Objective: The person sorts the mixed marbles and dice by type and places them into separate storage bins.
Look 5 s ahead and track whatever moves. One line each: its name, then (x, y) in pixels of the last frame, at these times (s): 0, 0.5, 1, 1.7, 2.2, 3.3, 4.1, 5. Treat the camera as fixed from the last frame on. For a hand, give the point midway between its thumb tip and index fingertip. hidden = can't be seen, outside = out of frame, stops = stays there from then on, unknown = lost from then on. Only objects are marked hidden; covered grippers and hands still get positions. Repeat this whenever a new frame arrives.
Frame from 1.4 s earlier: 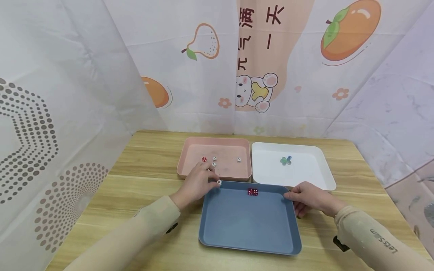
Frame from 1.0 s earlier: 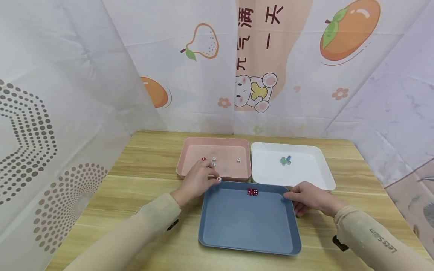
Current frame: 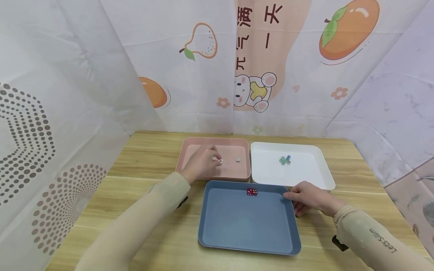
left hand: (219, 164) (220, 159) (219, 157) (216, 160) (216, 161) (235, 173) (241, 188) (247, 193)

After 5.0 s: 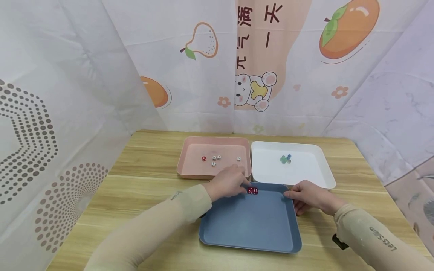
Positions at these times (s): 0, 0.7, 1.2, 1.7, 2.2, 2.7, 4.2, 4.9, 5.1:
red die with white dots: (250, 190) (250, 191) (247, 194) (246, 194) (245, 195) (245, 195) (241, 183) (237, 174) (235, 171)
left hand: (248, 192) (249, 195) (246, 198) (245, 198) (244, 199) (243, 199) (240, 186) (235, 177) (234, 174)

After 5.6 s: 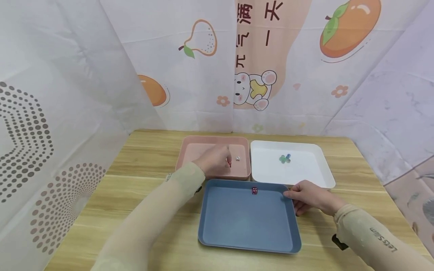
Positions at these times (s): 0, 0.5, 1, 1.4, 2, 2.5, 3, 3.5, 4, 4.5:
left hand: (227, 168) (223, 166) (220, 167) (223, 165) (246, 183) (253, 194) (255, 198) (254, 201) stops

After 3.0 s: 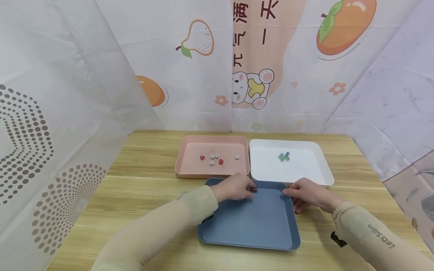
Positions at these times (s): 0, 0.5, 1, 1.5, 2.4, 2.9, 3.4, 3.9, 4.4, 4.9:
red die with white dots: (254, 190) (253, 196) (253, 197) (251, 197) (239, 180) (227, 167) (216, 160) (211, 157) (208, 159) (206, 161)
left hand: (254, 196) (253, 200) (252, 201) (251, 201) (239, 184) (225, 172) (214, 164) (207, 162) (205, 162) (203, 164)

